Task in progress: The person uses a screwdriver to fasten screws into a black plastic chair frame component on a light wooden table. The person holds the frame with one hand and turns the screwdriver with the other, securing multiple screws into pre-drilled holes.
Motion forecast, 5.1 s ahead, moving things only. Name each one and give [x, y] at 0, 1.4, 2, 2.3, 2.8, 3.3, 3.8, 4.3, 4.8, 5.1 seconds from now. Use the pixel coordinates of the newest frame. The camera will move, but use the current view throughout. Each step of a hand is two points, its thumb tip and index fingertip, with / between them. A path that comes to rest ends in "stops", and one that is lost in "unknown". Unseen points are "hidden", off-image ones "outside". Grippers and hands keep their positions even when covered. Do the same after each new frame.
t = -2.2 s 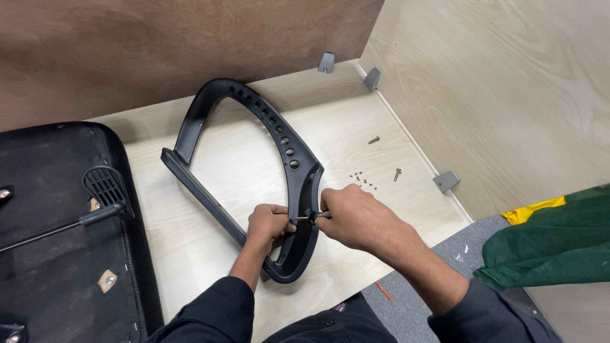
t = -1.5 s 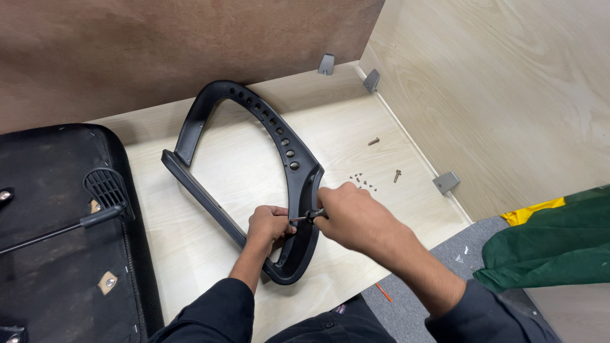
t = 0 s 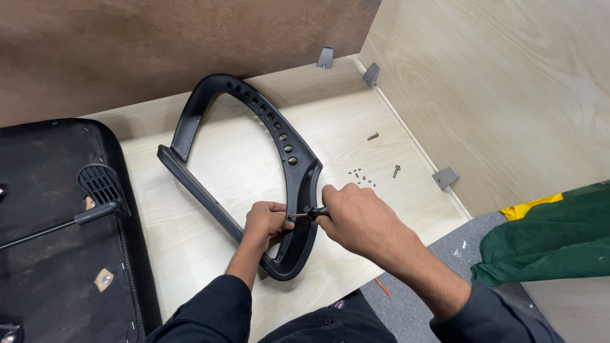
right hand: [322, 220]/[340, 216] [327, 217]/[327, 205] [332, 220]/[334, 205] [320, 216]/[337, 212] [326, 231]/[320, 220] [325, 233]/[319, 200] [327, 213]/[336, 208] [321, 214]/[327, 205] [337, 219]/[333, 201] [323, 215]/[336, 212]

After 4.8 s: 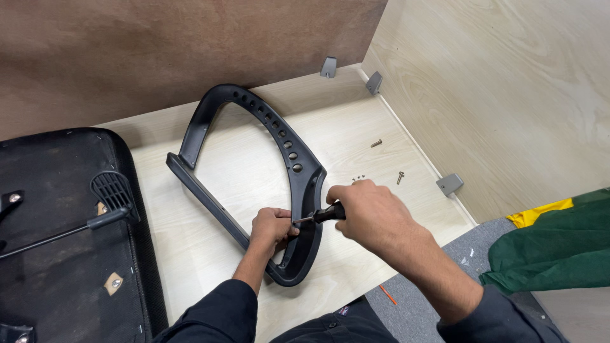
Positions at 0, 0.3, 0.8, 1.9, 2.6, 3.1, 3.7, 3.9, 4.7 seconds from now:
right hand: [341, 227]/[337, 208] [327, 223]/[340, 219] [339, 225]/[331, 207] [333, 229]/[338, 211] [315, 222]/[317, 208] [323, 227]/[317, 201] [318, 223]/[327, 197] [334, 228]/[328, 209] [331, 229]/[326, 194]

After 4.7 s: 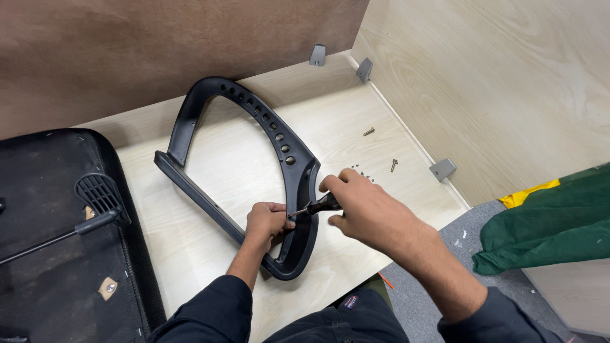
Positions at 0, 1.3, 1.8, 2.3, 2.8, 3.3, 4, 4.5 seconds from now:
right hand: [328, 222]/[321, 187] [310, 215]/[324, 208] [324, 217]/[327, 200] [320, 235]/[322, 192] [313, 211]/[331, 211] [321, 220]/[322, 208] [322, 214]/[322, 197] [325, 222]/[322, 188]

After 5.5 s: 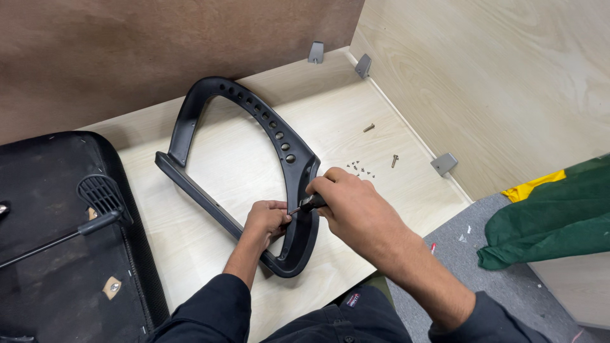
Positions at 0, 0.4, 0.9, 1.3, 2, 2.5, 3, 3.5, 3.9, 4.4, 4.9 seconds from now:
black-handled screwdriver: [313, 202] [316, 204] [375, 173] [394, 186] [393, 183] [342, 181] [340, 180] [342, 177] [336, 185] [337, 181] [333, 187]
left hand: [288, 218]/[291, 208] [287, 217]/[290, 208] [289, 210]/[289, 208] [290, 210]/[288, 214] [289, 218]/[282, 223] [285, 168]/[289, 167] [281, 170]/[288, 171] [279, 169]/[287, 170] [280, 171]/[289, 173] [276, 168]/[282, 169] [278, 170]/[284, 171]
right hand: [317, 208]/[315, 195] [313, 213]/[333, 206] [381, 181]/[393, 167] [395, 190]/[408, 178] [395, 187]/[410, 172] [349, 189]/[360, 173] [353, 188]/[362, 173] [357, 186]/[365, 172] [346, 199]/[350, 179] [350, 197]/[358, 180] [343, 194]/[355, 188]

